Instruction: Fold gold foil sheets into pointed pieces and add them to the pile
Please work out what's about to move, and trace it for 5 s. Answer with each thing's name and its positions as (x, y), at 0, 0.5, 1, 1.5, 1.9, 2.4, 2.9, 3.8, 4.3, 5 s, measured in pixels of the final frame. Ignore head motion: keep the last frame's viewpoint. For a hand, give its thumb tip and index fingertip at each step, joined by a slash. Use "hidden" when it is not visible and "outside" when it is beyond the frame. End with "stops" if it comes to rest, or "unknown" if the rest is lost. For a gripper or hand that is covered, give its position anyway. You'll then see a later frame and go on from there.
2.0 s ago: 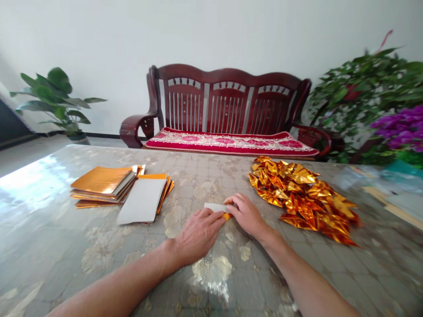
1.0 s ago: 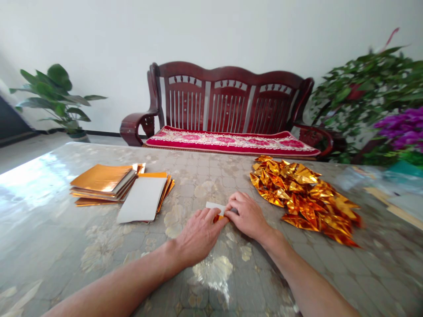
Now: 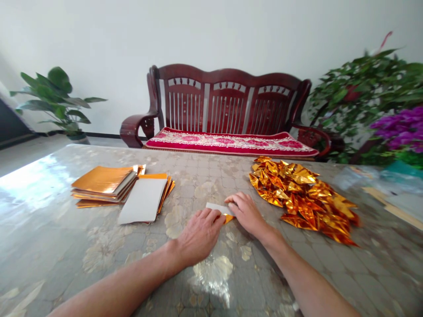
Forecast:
folded gold foil sheet: (223, 213) (223, 213) (224, 213) (219, 218) (218, 218) (218, 218) (217, 217) (219, 223) (215, 212) (202, 223)
left hand: (218, 227)/(227, 221) (217, 228)/(226, 222) (219, 226)/(227, 223) (211, 213)/(218, 199) (211, 210)/(212, 212) (207, 210)/(207, 213) (205, 217)/(205, 218) (211, 220)/(207, 217) (215, 206)/(211, 208) (215, 207)/(213, 214)
right hand: (231, 205)/(226, 204) (230, 210)/(231, 209) (229, 213)/(230, 213) (229, 213)/(220, 212) (229, 213)/(220, 214) (227, 215)/(221, 218) (226, 218)/(229, 225) (228, 221)/(229, 217) (225, 218)/(229, 222) (220, 210)/(219, 194)

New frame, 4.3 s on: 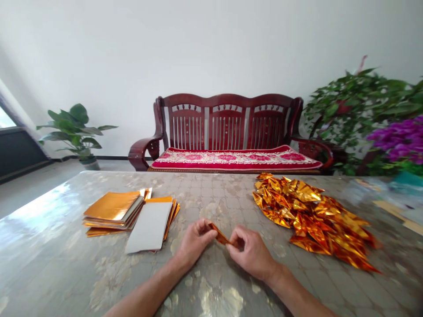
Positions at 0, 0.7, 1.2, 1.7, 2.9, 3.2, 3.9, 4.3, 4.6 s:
folded gold foil sheet: (221, 237) (207, 251) (214, 239) (223, 232) (222, 241) (223, 241) (220, 235) (222, 233) (224, 233)
left hand: (220, 231)/(216, 233) (219, 233)/(218, 240) (220, 233)/(225, 238) (218, 231)/(219, 224) (221, 234)/(219, 244) (221, 234)/(220, 243) (215, 223)/(221, 229) (217, 237)/(222, 229) (218, 235)/(217, 236)
right hand: (231, 244)/(235, 248) (225, 236)/(223, 218) (225, 232)/(227, 237) (233, 226)/(235, 232) (229, 225)/(222, 230) (226, 227)/(221, 230) (227, 224)/(229, 231) (230, 223)/(232, 229) (231, 223)/(232, 228)

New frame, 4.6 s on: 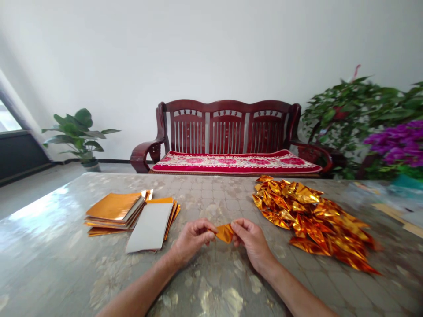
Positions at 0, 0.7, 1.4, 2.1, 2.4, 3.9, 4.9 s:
left hand: (217, 234)/(217, 235) (207, 233)/(208, 235) (209, 235)/(211, 236) (212, 240)/(213, 245) (212, 238)/(214, 244) (208, 234)/(212, 237) (213, 236)/(218, 238)
right hand: (231, 223)/(232, 228) (229, 236)/(231, 243) (231, 236)/(225, 238) (231, 240)/(226, 242) (229, 241)/(225, 245) (227, 237)/(224, 240) (227, 236)/(222, 238)

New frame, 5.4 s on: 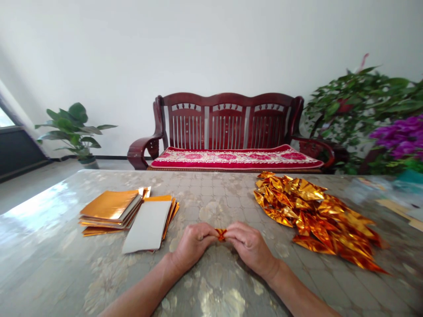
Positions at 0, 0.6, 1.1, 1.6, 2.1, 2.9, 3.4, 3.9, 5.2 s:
folded gold foil sheet: (221, 234) (221, 232) (221, 233) (222, 237) (221, 234) (221, 233) (222, 240) (222, 246) (221, 234)
left hand: (215, 236)/(220, 241) (216, 233)/(222, 236) (217, 234)/(222, 235) (219, 239)/(225, 242) (218, 237)/(223, 242) (218, 236)/(223, 240) (220, 242)/(224, 248) (222, 247)/(224, 254) (213, 233)/(218, 235)
right hand: (228, 236)/(222, 239) (229, 236)/(221, 235) (228, 237)/(221, 238) (228, 239)/(222, 243) (227, 236)/(222, 242) (228, 236)/(222, 241) (228, 242)/(224, 249) (227, 245)/(226, 256) (236, 238)/(221, 236)

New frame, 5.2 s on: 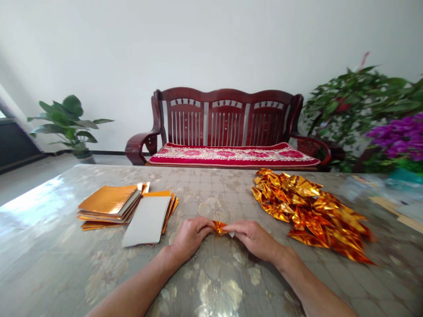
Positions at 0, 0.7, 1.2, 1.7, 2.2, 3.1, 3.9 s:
folded gold foil sheet: (220, 228) (219, 230) (219, 231) (218, 232) (218, 231) (215, 236) (214, 228)
left hand: (212, 228)/(217, 230) (213, 233)/(219, 235) (214, 235)/(219, 237) (214, 236)/(218, 240) (215, 234)/(218, 239) (212, 230)/(216, 235) (208, 231)/(212, 234)
right hand: (234, 232)/(220, 230) (226, 234)/(219, 234) (226, 234)/(218, 235) (226, 233)/(217, 235) (225, 232)/(215, 231) (221, 234)/(215, 238) (224, 228)/(217, 230)

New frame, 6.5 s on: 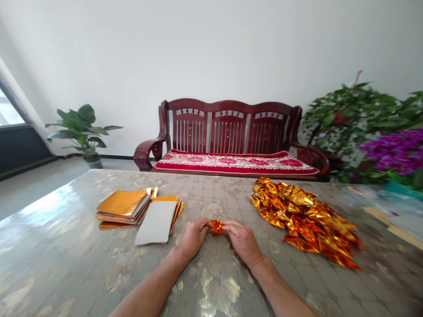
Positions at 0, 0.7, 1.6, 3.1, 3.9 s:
folded gold foil sheet: (216, 226) (215, 225) (216, 222) (324, 214) (329, 225)
right hand: (229, 228)/(219, 229) (226, 229)/(217, 229) (230, 225)/(222, 222) (323, 211)/(318, 209) (330, 225)/(324, 220)

